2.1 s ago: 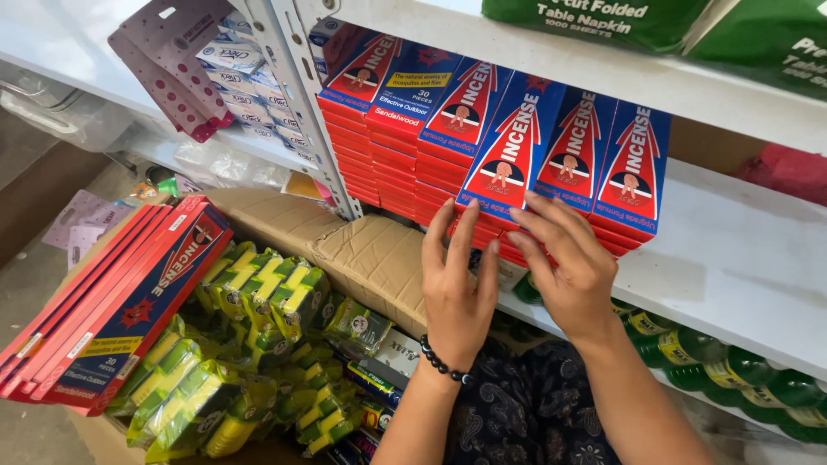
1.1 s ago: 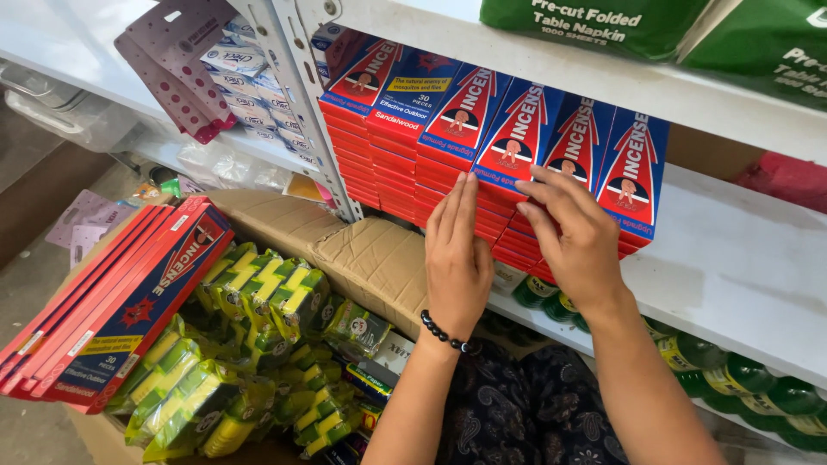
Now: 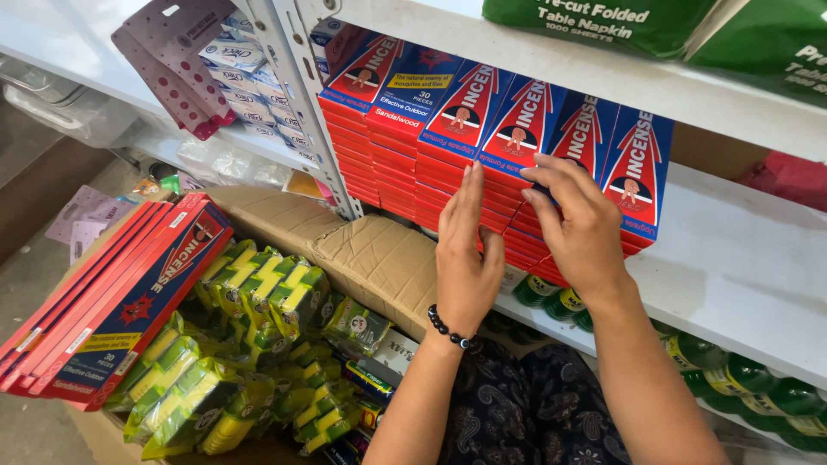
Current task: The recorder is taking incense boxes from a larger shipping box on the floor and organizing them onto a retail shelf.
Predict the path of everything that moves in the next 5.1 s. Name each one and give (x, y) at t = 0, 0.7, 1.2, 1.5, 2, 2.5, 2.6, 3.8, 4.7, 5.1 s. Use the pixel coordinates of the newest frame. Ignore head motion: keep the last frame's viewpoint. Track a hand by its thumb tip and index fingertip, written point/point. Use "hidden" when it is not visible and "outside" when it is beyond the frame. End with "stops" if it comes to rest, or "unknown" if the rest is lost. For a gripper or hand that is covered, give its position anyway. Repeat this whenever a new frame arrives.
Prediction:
red and blue incense box: (525, 123) (526, 117) (507, 96) stops
red and blue incense box: (143, 304) (143, 304) (143, 304) (143, 304) (143, 304) (143, 304) (143, 304) (106, 266) (201, 316) (299, 326)
left hand: (490, 234)/(474, 165) (500, 237)/(492, 170) (456, 333)/(435, 279) (389, 406)/(360, 374) (381, 431)/(349, 400) (366, 438)/(339, 400) (364, 441)/(336, 403) (75, 346)/(29, 339) (189, 382)/(174, 365) (331, 422)/(306, 397)
right hand: (529, 193)/(530, 172) (529, 193)/(530, 175) (482, 287)/(472, 275) (385, 398)/(376, 390) (371, 418)/(368, 407) (366, 409)/(367, 399) (363, 409)/(362, 397) (113, 320)/(62, 306) (233, 398)/(218, 364) (356, 405)/(343, 377)

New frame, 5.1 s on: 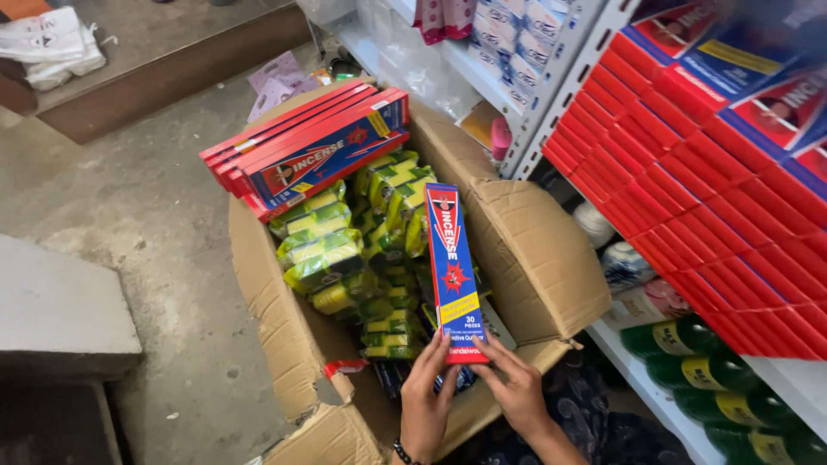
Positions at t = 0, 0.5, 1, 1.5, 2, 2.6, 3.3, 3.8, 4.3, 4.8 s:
red and blue incense box: (452, 269) (476, 295) (503, 316) (565, 323) (660, 341) (727, 378) (752, 377) (745, 364) (789, 364) outside
left hand: (456, 370)/(446, 335) (486, 402)/(483, 379) (515, 447)/(514, 439) outside/(518, 458) outside outside outside outside/(635, 454) outside outside
right hand: (475, 367)/(477, 336) (503, 397)/(508, 385) (540, 455)/(548, 441) outside outside outside outside outside outside outside

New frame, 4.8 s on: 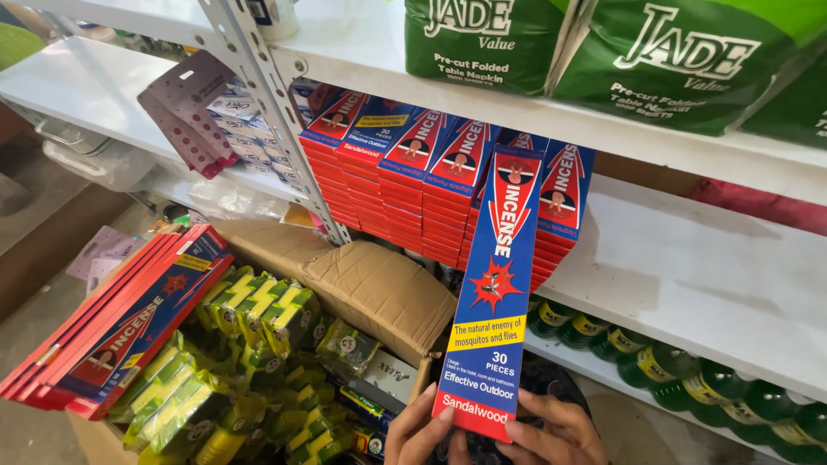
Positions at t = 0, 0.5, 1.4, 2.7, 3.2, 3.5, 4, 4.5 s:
red and blue incense box: (495, 279) (502, 267) (519, 236) (528, 202) (531, 189) (531, 179) (529, 172) (523, 168)
left hand: (461, 422)/(448, 411) (465, 406)/(446, 390) (493, 380)/(467, 337) (509, 313)/(496, 275) (489, 270)/(494, 239) (482, 255)/(493, 225) (481, 239)/(495, 207) (477, 231)/(491, 201)
right hand: (506, 449)/(512, 428) (503, 424)/(519, 409) (523, 363)/(536, 337) (537, 302)/(550, 277) (541, 272)/(550, 249) (538, 260)/(540, 239) (535, 243)/(535, 222) (530, 236)/(529, 215)

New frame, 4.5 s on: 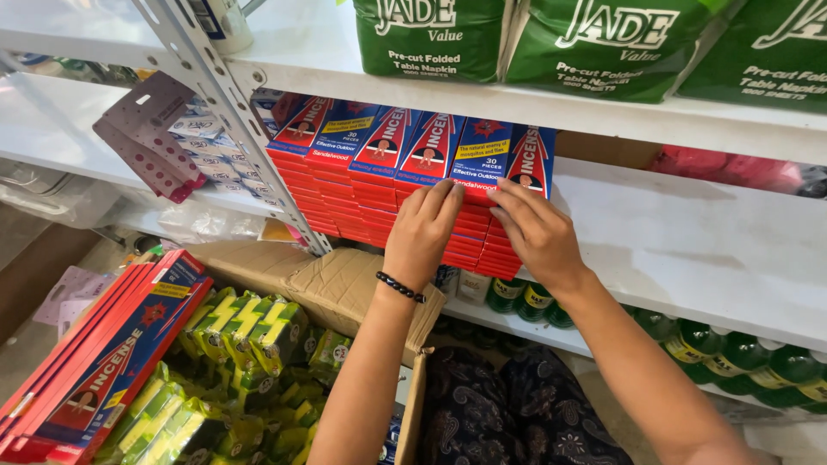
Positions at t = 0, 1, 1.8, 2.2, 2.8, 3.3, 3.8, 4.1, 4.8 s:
red and blue incense box: (125, 346) (125, 346) (125, 346) (125, 346) (125, 346) (120, 313) (132, 308) (162, 314) (282, 360)
left hand: (448, 214)/(457, 182) (449, 210)/(456, 182) (336, 422)/(316, 403) (235, 459)/(212, 448) (68, 431)/(34, 430) (42, 396)/(0, 390) (50, 395)/(22, 391) (120, 390)/(109, 383) (290, 429)/(268, 412)
right hand: (497, 212)/(494, 192) (494, 210)/(491, 192) (364, 404)/(350, 399) (261, 434)/(242, 432) (114, 385)/(123, 377) (94, 365)/(31, 364) (107, 392)/(57, 370) (156, 416)/(124, 374) (321, 433)/(299, 409)

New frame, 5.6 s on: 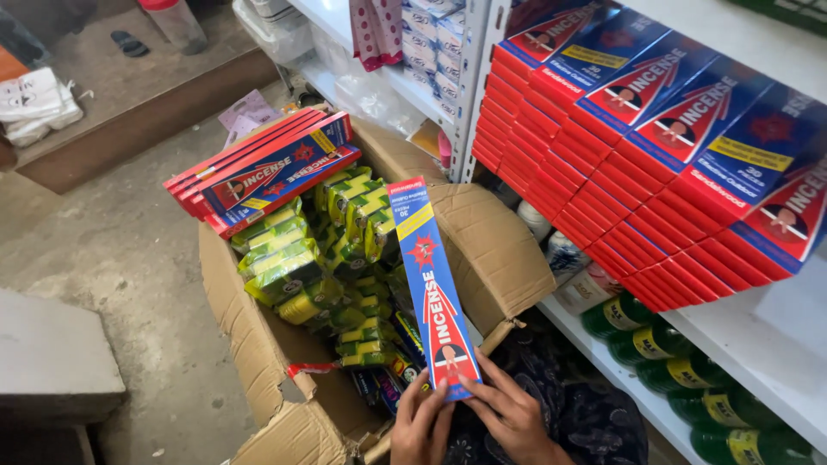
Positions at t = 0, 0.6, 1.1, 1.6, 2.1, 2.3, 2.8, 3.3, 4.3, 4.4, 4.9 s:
red and blue incense box: (433, 287) (570, 284) (698, 341) (743, 365) (808, 334) (826, 322) outside outside outside outside outside
left hand: (450, 405)/(443, 384) (532, 455)/(526, 428) outside/(603, 453) outside outside/(718, 464) outside/(734, 451) (704, 430)/(727, 408) (733, 398)/(761, 366) (769, 337)/(818, 313) (769, 325)/(817, 301) (793, 300)/outside
right hand: (467, 401)/(465, 378) (561, 461)/(582, 413) outside outside outside outside outside/(807, 453) (776, 432)/outside (801, 366)/outside (802, 355)/outside (821, 327)/outside

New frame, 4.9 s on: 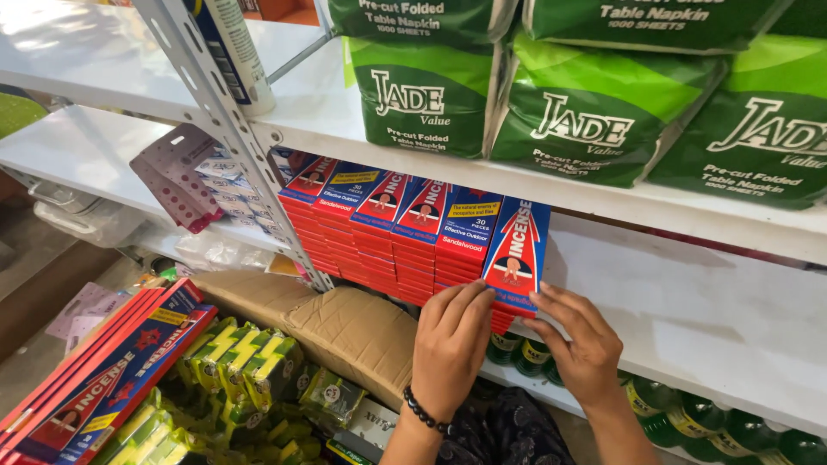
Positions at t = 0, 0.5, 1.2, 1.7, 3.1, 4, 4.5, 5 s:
red and blue incense box: (518, 242) (519, 235) (519, 232) (517, 231) (522, 224) hidden hidden hidden
left hand: (486, 318)/(489, 290) (485, 288)/(493, 259) (487, 280)/(495, 253) (483, 278)/(492, 251) (493, 287)/(492, 247) outside outside outside
right hand: (530, 320)/(536, 294) (530, 291)/(540, 266) (529, 284)/(537, 258) (525, 284)/(533, 259) (534, 283)/(543, 252) (360, 426)/(357, 418) outside (192, 455)/(186, 452)

